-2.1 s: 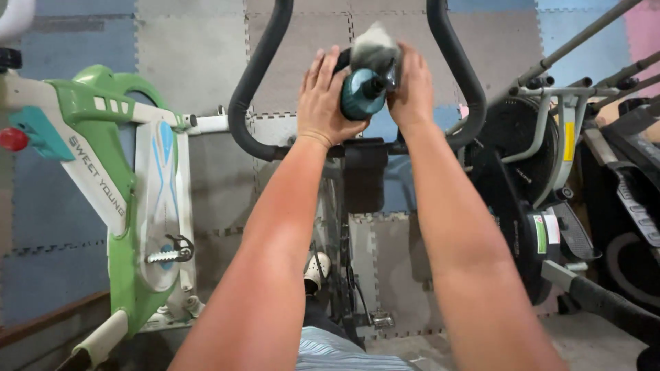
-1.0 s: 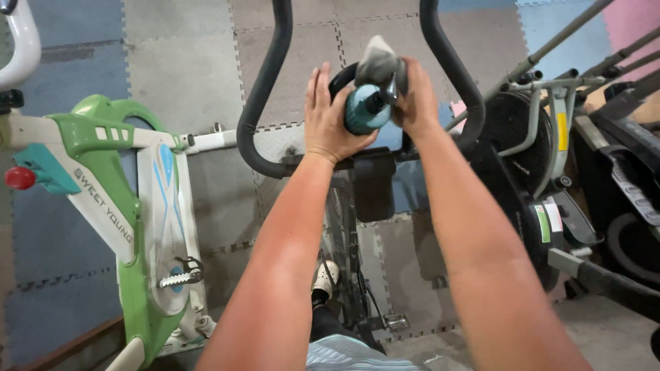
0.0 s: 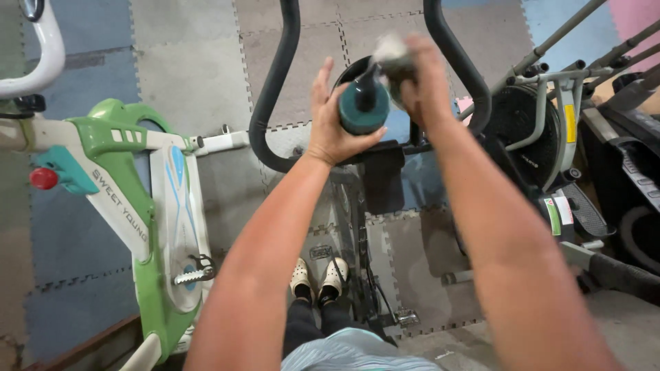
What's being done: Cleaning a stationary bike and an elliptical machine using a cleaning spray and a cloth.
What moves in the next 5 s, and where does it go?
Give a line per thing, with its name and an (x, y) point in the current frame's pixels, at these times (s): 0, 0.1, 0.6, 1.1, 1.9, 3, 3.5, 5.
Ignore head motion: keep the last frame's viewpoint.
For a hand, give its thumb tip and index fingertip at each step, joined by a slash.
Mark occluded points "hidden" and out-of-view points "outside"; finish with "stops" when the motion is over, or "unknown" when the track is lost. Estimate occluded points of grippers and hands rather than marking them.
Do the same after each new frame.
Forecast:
teal pump spray bottle: (364, 104) (351, 104) (313, 119) (302, 123) (298, 121) (294, 118) (287, 120) (311, 128)
grey-white cleaning cloth: (393, 59) (416, 66) (372, 65) (339, 97) (366, 65) (386, 46) (346, 98) (383, 71)
left hand: (382, 129)/(360, 84) (374, 128)/(345, 79) (326, 132)/(291, 103) (328, 138)/(284, 113) (323, 136)/(284, 113) (318, 132)/(274, 102) (312, 131)/(269, 107) (325, 140)/(295, 106)
right hand: (413, 85)/(406, 42) (415, 74)/(440, 48) (406, 49)/(382, 55) (318, 123)/(330, 117) (375, 49)/(371, 64) (381, 49)/(412, 2) (337, 144)/(354, 142) (399, 78)/(381, 50)

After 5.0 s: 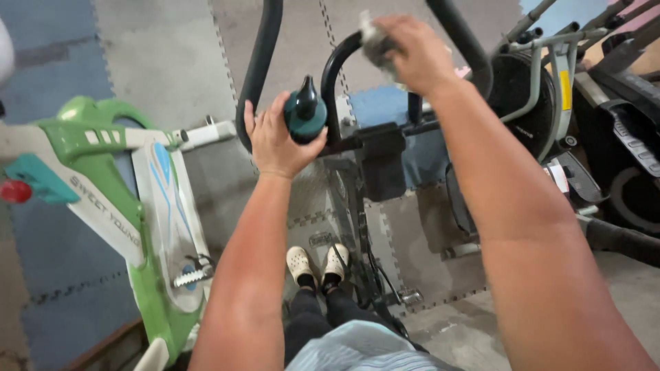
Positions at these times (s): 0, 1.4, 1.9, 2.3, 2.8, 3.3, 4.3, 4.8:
teal pump spray bottle: (305, 114) (235, 123) (177, 94) (180, 92) (189, 101) (176, 98) (213, 124) (154, 84)
grey-white cleaning cloth: (378, 46) (318, 129) (282, 132) (287, 120) (276, 123) (331, 171) (318, 136) (276, 149)
left hand: (321, 127)/(286, 92) (263, 139)/(205, 104) (217, 122)/(151, 67) (213, 121)/(154, 65) (219, 127)/(164, 71) (205, 126)/(145, 65) (240, 154)/(193, 88) (190, 110)/(118, 59)
right hand: (395, 53)/(376, 23) (316, 164)/(286, 134) (291, 161)/(282, 150) (240, 146)/(273, 133) (244, 150)/(260, 134) (330, 184)/(327, 167) (330, 133)/(329, 132) (261, 184)/(275, 146)

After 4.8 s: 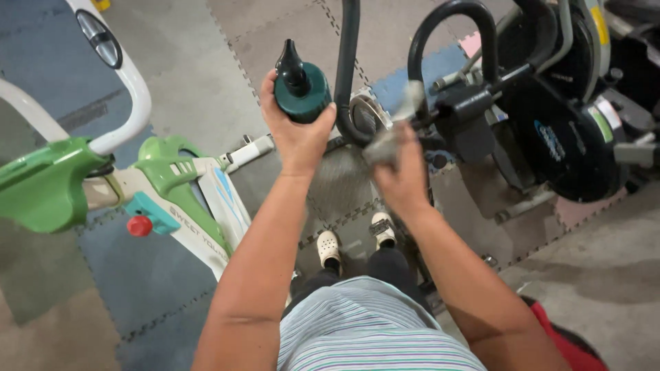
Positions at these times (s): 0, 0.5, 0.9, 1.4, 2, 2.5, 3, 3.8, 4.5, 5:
teal pump spray bottle: (301, 91) (295, 105) (298, 106) (288, 111) (286, 120) (311, 93) (319, 70) stops
grey-white cleaning cloth: (396, 129) (340, 32) (333, 68) (337, 17) (326, 73) (344, 54) (350, 30) outside outside (353, 43)
left hand: (328, 108)/(275, 75) (320, 109)/(270, 96) (325, 99)/(274, 107) (315, 107)/(267, 113) (310, 115)/(262, 122) (334, 92)/(289, 94) (339, 72)/(296, 70) stops
right hand: (383, 165)/(397, 125) (348, 11)/outside (344, 36)/(342, 63) (363, 34)/(347, 11) (339, 115)/(336, 110) (344, 96)/(352, 52) (346, 39)/(360, 14) outside outside (326, 35)/(352, 44)

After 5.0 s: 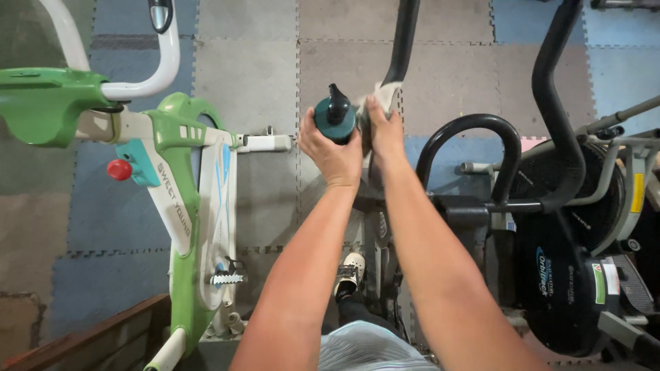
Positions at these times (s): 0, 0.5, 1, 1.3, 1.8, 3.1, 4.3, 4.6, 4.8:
teal pump spray bottle: (335, 118) (336, 117) (333, 118) (335, 117) (347, 65) (457, 141) (427, 128) (461, 154) (447, 169)
grey-white cleaning cloth: (379, 105) (379, 74) (387, 65) (383, 68) (384, 106) (461, 101) (430, 90) (411, 105) (376, 100)
left hand: (353, 128)/(311, 110) (359, 126)/(314, 111) (351, 126)/(312, 111) (355, 126)/(316, 111) (372, 83)/(323, 49) (455, 113)/(457, 124) (425, 165)/(422, 110) (379, 78)/(405, 74) (373, 66)/(415, 74)
right hand: (355, 89)/(382, 104) (370, 102)/(373, 77) (395, 33)/(398, 36) (388, 40)/(408, 24) (377, 90)/(375, 97) (434, 150)/(484, 97) (417, 116)/(497, 70) (472, 123)/(528, 84) (439, 134)/(481, 94)

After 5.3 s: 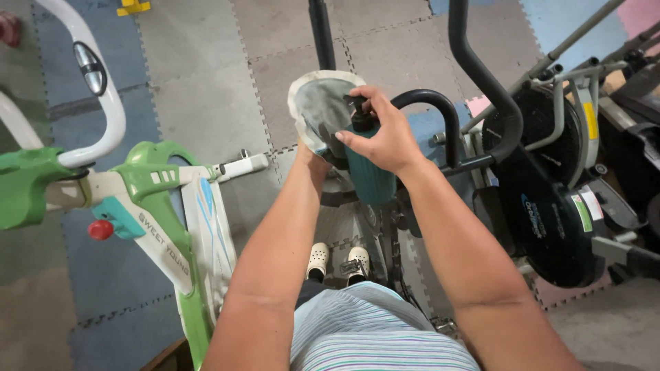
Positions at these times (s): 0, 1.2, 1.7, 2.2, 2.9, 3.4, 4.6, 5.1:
teal pump spray bottle: (369, 160) (362, 82) (362, 70) (364, 68) (365, 66) (364, 67) (366, 82) (343, 145)
grey-white cleaning cloth: (322, 110) (332, 37) (332, 14) (330, 43) (328, 19) (332, 29) (326, 96) (310, 91)
left hand: (293, 92)/(324, 84) (326, 17)/(336, 33) (339, 1)/(323, 2) (339, 40)/(327, 35) (341, 21)/(316, 15) (333, 13)/(337, 23) (340, 88)/(331, 86) (292, 68)/(313, 71)
right hand: (336, 137)/(352, 94) (349, 56)/(367, 15) (346, 57)/(357, 12) (350, 50)/(363, 5) (353, 46)/(368, 1) (352, 50)/(366, 5) (376, 43)/(392, 2) (325, 105)/(342, 78)

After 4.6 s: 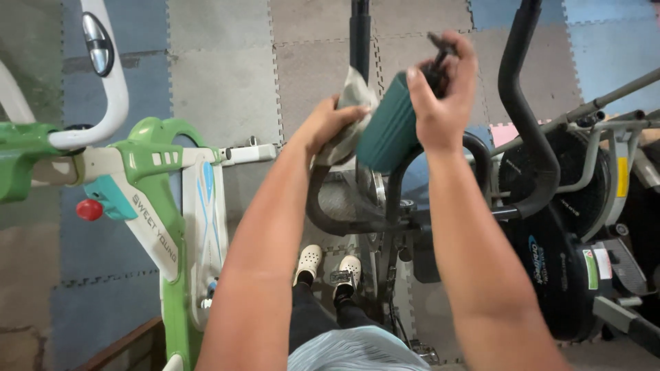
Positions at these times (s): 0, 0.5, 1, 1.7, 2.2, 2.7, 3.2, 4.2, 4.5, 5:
teal pump spray bottle: (395, 118) (356, 177) (381, 149) (401, 115) (403, 116) (401, 117) (402, 117) (402, 116) (398, 117) (396, 124)
grey-white cleaning cloth: (348, 116) (331, 105) (351, 120) (340, 133) (357, 89) (349, 115) (365, 59) (366, 58) (353, 103) (330, 154)
left hand: (364, 113)/(355, 105) (316, 79)/(338, 84) (362, 130)/(350, 98) (353, 133)/(350, 119) (370, 77)/(365, 74) (347, 138)/(341, 118) (381, 35)/(359, 31) (374, 27)/(385, 32) (368, 102)/(366, 107) (328, 177)/(316, 154)
right hand: (415, 77)/(443, 37) (345, 130)/(368, 104) (401, 106)/(423, 71) (423, 86)/(458, 52) (422, 88)/(458, 54) (418, 91)/(455, 55) (420, 93)/(455, 57) (416, 96)/(450, 58) (417, 93)/(450, 58) (417, 87)/(448, 61)

